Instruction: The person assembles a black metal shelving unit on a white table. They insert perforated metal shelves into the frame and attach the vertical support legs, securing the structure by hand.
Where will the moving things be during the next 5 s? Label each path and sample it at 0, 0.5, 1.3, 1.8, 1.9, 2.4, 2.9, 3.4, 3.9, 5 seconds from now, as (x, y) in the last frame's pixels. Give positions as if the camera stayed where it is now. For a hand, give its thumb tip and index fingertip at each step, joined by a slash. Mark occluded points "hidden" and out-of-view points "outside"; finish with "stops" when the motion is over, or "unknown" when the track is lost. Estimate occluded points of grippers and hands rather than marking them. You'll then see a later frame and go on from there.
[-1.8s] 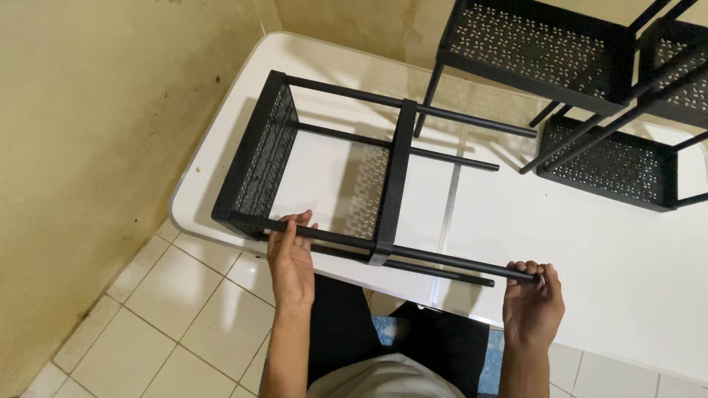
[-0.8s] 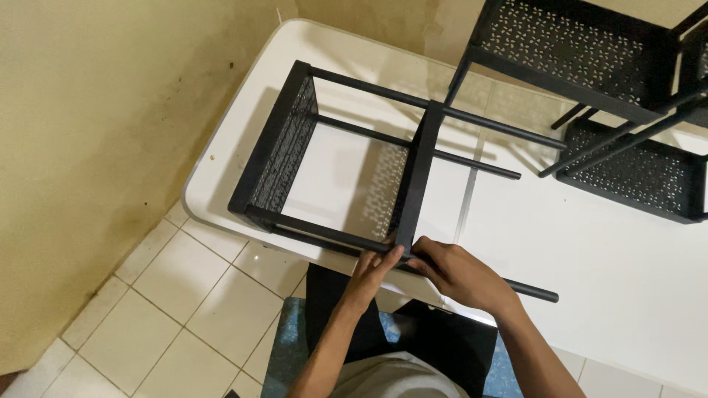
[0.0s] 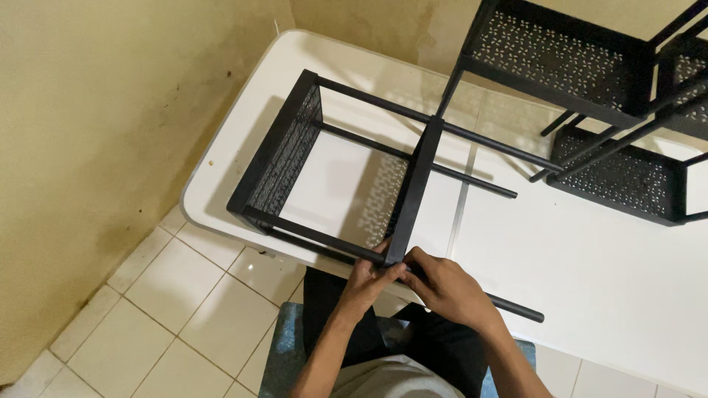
black two-tier shelving rack: (409, 191) (415, 192) (438, 201) (456, 194) (464, 192) (476, 222) (479, 218) (479, 212) (475, 210) (483, 214)
left hand: (403, 268)/(404, 236) (405, 271)/(407, 240) (400, 317)/(414, 279) (405, 293)/(407, 259) (395, 282)/(398, 263) (274, 235)/(283, 225) (299, 227)/(310, 214) (300, 218)/(315, 203) (315, 266)/(303, 249) (333, 260)/(317, 250)
right hand: (400, 274)/(410, 267) (401, 212)/(426, 206) (411, 246)/(464, 207) (422, 251)/(463, 231) (425, 252)/(465, 233) (434, 272)/(455, 259) (475, 265)/(463, 244) (470, 254)/(454, 230) (425, 295)/(441, 285) (348, 269)/(346, 254)

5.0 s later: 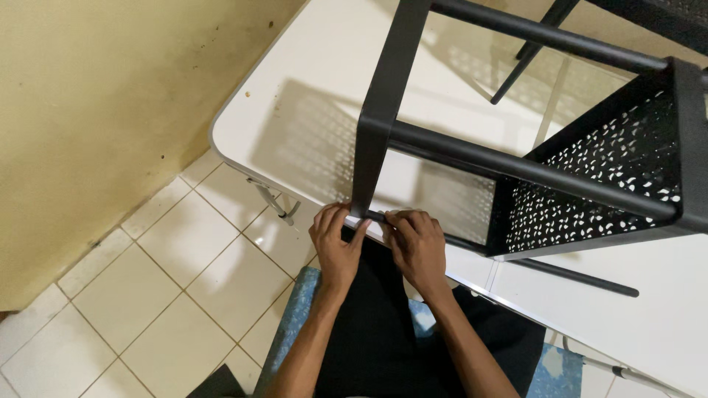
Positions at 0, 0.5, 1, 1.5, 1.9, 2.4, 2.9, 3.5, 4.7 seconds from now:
black two-tier shelving rack: (586, 177) (589, 177) (596, 169) (599, 167) (595, 162) (599, 169) (587, 162) (584, 161) (570, 165)
left hand: (370, 221)/(352, 207) (375, 211)/(360, 198) (376, 212)/(365, 202) (358, 224)/(358, 205) (346, 203)/(358, 171) (363, 157)/(370, 141) (368, 149)/(373, 145) (356, 226)/(349, 201) (539, 256)/(518, 207)
right hand: (389, 233)/(388, 214) (389, 234)/(389, 215) (386, 227)/(389, 216) (397, 219)/(397, 210) (410, 160)/(407, 139) (416, 138)/(411, 138) (413, 149)/(404, 132) (402, 168)/(406, 130) (509, 274)/(517, 255)

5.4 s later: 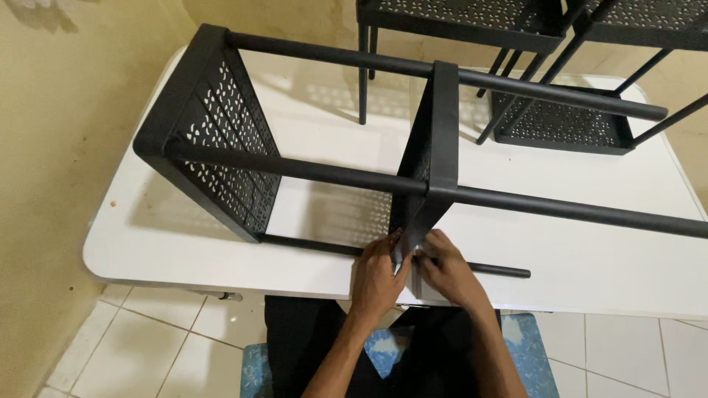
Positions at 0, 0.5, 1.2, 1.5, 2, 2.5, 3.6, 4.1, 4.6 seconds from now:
left hand: (411, 253)/(398, 233) (410, 253)/(399, 231) (406, 256)/(396, 238) (401, 259)/(394, 241) (402, 259)/(393, 238) (401, 259)/(392, 243) (398, 250)/(388, 240) (397, 257)/(388, 240) (397, 256)/(388, 243)
right hand: (421, 259)/(418, 241) (421, 218)/(422, 195) (436, 224)/(444, 196) (434, 223)/(441, 195) (432, 220)/(439, 189) (432, 222)/(438, 190) (430, 224)/(437, 195) stops

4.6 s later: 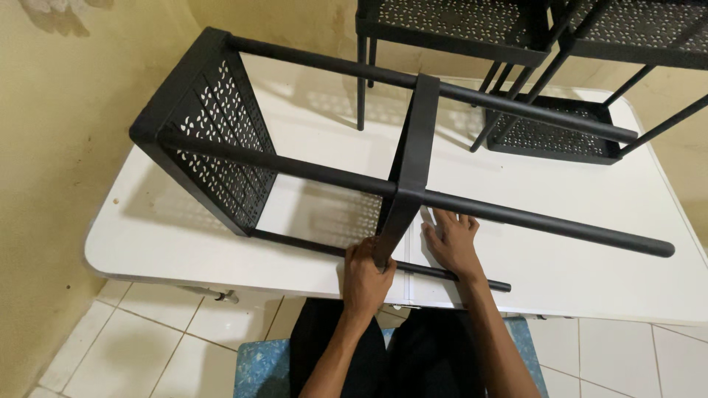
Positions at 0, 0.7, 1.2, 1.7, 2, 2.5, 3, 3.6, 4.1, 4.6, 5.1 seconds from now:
black two-tier shelving rack: (405, 177) (408, 179) (401, 173) (355, 167) (342, 162) (330, 161) (329, 156) (335, 165) (323, 161) (318, 162) (296, 150)
left hand: (390, 258)/(382, 245) (390, 260)/(382, 245) (388, 252)/(380, 238) (346, 239)/(329, 218) (329, 231)/(292, 206) (309, 231)/(281, 213) (319, 269)/(292, 241) (310, 275)/(285, 241) (309, 273)/(287, 241) (305, 280)/(280, 242) (302, 300)/(278, 272)
right hand: (425, 228)/(429, 201) (426, 229)/(431, 199) (426, 231)/(434, 200) (417, 251)/(419, 214) (412, 259)/(399, 237) (408, 267)/(389, 246) (389, 281)/(367, 257) (385, 284)/(368, 259) (378, 283)/(360, 258) (375, 292)/(357, 257) (354, 285)/(340, 245)

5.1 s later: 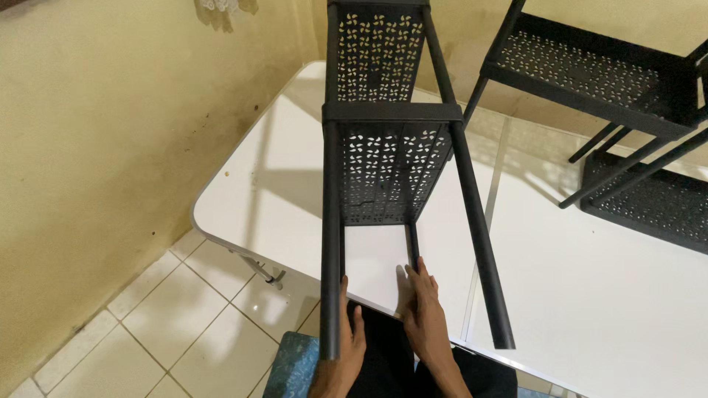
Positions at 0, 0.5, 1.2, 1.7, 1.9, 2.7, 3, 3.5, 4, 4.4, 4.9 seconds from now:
black two-tier shelving rack: (387, 167) (374, 154) (359, 144) (340, 142) (326, 148) (312, 164) (303, 170) (303, 179) (384, 181) (428, 193) (433, 194)
left hand: (360, 311)/(343, 276) (340, 294)/(331, 265) (409, 270)/(385, 243) (376, 247)/(367, 221) (356, 254)/(351, 229) (300, 292)/(312, 253) (289, 291)/(303, 258) (277, 280)/(285, 261) (331, 267)/(337, 257) (381, 271)/(381, 263) (389, 273)/(389, 262)
right hand: (411, 310)/(407, 267) (395, 304)/(398, 264) (393, 297)/(401, 256) (387, 294)/(389, 262) (392, 293)/(387, 262) (380, 226)/(373, 203) (381, 233)/(369, 213) (393, 257)/(380, 244) (447, 287)/(437, 270) (464, 300)/(460, 282) (449, 294)/(445, 279)

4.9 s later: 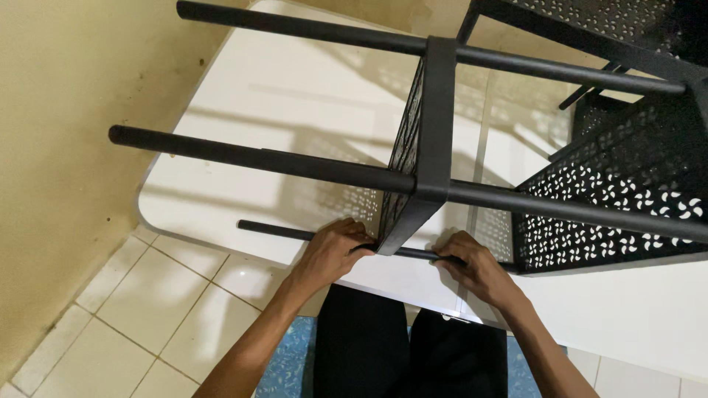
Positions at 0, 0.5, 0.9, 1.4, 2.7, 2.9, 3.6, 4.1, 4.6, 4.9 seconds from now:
black two-tier shelving rack: (415, 158) (419, 153) (418, 158) (417, 159) (400, 152) (393, 151) (366, 151) (374, 146) (390, 152) (391, 150)
left hand: (373, 254)/(372, 242) (378, 252)/(376, 240) (375, 254)/(373, 244) (373, 256)/(369, 245) (371, 250)/(363, 236) (408, 293)/(413, 281) (522, 267)/(519, 255) (523, 266)/(517, 254) (524, 268)/(521, 259) (525, 273)/(521, 264)
right hand: (440, 268)/(435, 253) (417, 260)/(415, 247) (406, 262)/(400, 248) (398, 259)/(395, 246) (452, 266)/(446, 246) (526, 303)/(526, 287) (534, 281)/(538, 278) (529, 282)/(542, 267) (533, 285)/(542, 266) (551, 278)/(541, 271)

